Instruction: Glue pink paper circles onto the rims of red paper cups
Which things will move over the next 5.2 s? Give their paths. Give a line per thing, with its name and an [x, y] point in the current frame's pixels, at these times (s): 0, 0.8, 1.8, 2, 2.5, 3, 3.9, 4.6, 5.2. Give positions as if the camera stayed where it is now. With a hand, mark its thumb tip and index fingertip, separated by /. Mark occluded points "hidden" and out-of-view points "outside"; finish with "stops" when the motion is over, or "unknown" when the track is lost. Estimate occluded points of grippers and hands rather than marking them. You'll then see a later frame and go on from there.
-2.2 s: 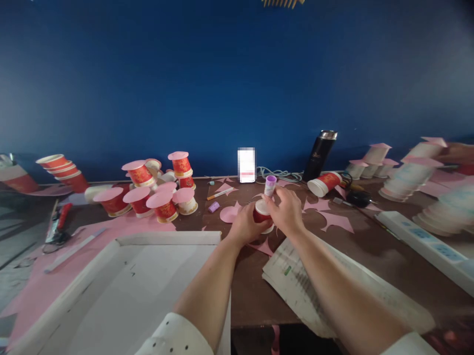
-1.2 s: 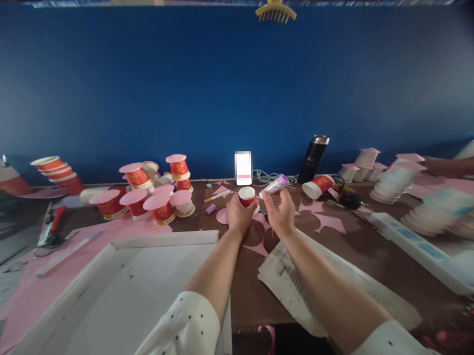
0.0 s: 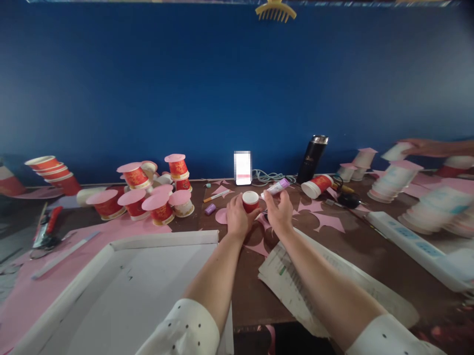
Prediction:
purple and white glue stick: [277, 187] [285, 188] [263, 196] [258, 198] [255, 199] [255, 200] [254, 203] [270, 192] [277, 203]
purple glue stick cap: [210, 209] hidden [239, 211] [239, 211] [236, 211] [237, 213] [236, 218] [250, 199] hidden
left hand: [258, 207]/[243, 193] [212, 202]/[209, 203] [242, 215]/[242, 205] [242, 215]/[242, 205] [242, 215]/[241, 205] [242, 217]/[242, 205] [239, 220]/[242, 209] [232, 207]/[231, 197] [222, 218]/[222, 208]
right hand: [266, 191]/[271, 192] [273, 188]/[274, 195] [251, 205]/[253, 197] [248, 207]/[251, 201] [245, 208]/[248, 202] [246, 208]/[247, 201] [243, 212]/[241, 207] [258, 195]/[257, 198] [281, 192]/[279, 201]

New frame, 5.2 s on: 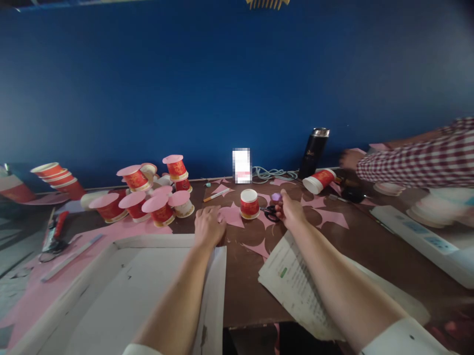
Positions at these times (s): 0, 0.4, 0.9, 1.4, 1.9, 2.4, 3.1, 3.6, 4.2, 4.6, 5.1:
purple and white glue stick: [276, 200] [273, 199] [282, 196] [257, 183] stops
pink paper circle: [226, 213] [226, 213] [226, 213] [226, 213] [226, 213] [226, 213] [226, 213] [226, 213] [228, 211] [224, 207] [215, 204]
left hand: [222, 217]/[221, 207] [223, 224]/[226, 213] [221, 219]/[224, 218] [222, 216]/[224, 216] [221, 213]/[223, 208] [219, 209]/[222, 204] [213, 211]/[214, 204] [233, 219]/[219, 202] [230, 218]/[221, 201] [225, 212]/[218, 201] [218, 205]/[212, 200]
right hand: [281, 189]/[279, 198] [280, 190]/[274, 199] [279, 192]/[278, 197] [278, 194]/[284, 183] [257, 172]/[249, 171] [252, 175]/[247, 177] [264, 180]/[266, 174] [264, 195]/[267, 189] [262, 201]/[263, 194] stops

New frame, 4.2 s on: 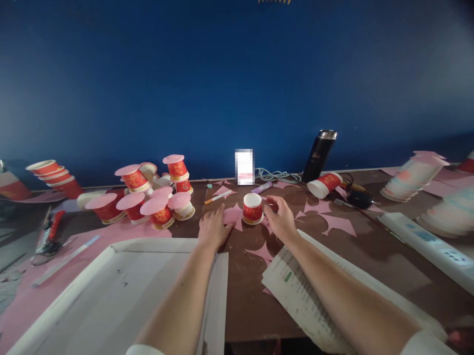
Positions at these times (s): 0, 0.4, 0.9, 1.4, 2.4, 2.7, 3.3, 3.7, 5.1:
red paper cup: [253, 208] [253, 208] [253, 208] [248, 208] [249, 209] [249, 209] [249, 209] [249, 210] [251, 219]
pink paper circle: [230, 215] [226, 211] [217, 207] [222, 208] [232, 207] [232, 208] [216, 195] [222, 197] [241, 199]
left hand: [232, 222]/[223, 204] [227, 215]/[220, 203] [219, 208]/[214, 202] [220, 208]/[217, 202] [215, 200]/[221, 206] [222, 206]/[224, 208] [207, 200]/[205, 202] [212, 203]/[210, 201] [229, 203]/[227, 206]
right hand: [266, 206]/[267, 198] [266, 206]/[266, 198] [264, 207]/[264, 199] [254, 214]/[250, 207] [251, 219]/[242, 209] [250, 219]/[241, 212] [254, 212]/[270, 190] [244, 215]/[259, 193] [252, 211]/[258, 198]

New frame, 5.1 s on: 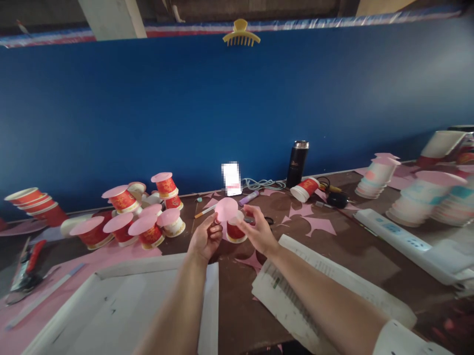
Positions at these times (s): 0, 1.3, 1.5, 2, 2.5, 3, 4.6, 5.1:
pink paper circle: [227, 210] [234, 216] stops
left hand: [217, 215]/[215, 218] [226, 217]/[224, 222] [226, 217]/[223, 222] [226, 213]/[225, 223] [229, 216]/[223, 226] [229, 215]/[224, 225] [217, 211]/[219, 207] [229, 215]/[232, 210]
right hand: [238, 220]/[244, 207] [243, 210]/[247, 221] [243, 211]/[247, 222] [243, 212]/[247, 223] [242, 213]/[246, 223] [242, 213]/[246, 224] [242, 209]/[238, 204] [238, 212]/[234, 210]

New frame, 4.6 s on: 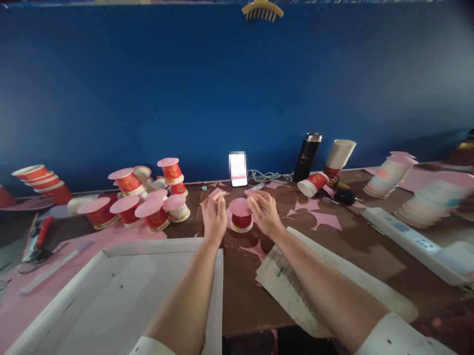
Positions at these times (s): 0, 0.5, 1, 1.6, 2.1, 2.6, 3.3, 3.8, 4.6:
left hand: [224, 198]/[226, 196] [236, 204]/[239, 199] [237, 204]/[239, 201] [236, 206]/[238, 197] [236, 207]/[238, 198] [236, 207]/[237, 198] [239, 208]/[237, 198] stops
right hand: [250, 198]/[245, 193] [246, 201]/[241, 199] [244, 203]/[240, 200] [250, 204]/[244, 197] [248, 207]/[244, 199] stops

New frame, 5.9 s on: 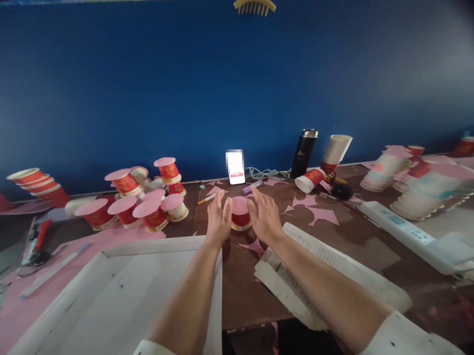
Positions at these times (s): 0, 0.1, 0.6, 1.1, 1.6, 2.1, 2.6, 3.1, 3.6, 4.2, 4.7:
left hand: [231, 201]/[225, 190] [232, 203]/[222, 191] [243, 225]/[238, 208] [232, 213]/[229, 195] [235, 210]/[229, 192] [240, 214]/[229, 190] [230, 199]/[228, 192] [231, 200]/[231, 193] [232, 200]/[230, 194] [234, 202]/[232, 195] [237, 204]/[234, 197]
right hand: [250, 201]/[251, 187] [257, 195]/[259, 184] [262, 192]/[261, 187] [257, 192]/[252, 192] [250, 200]/[245, 192] [250, 199]/[249, 191] [251, 198]/[250, 193] [250, 199]/[248, 195] stops

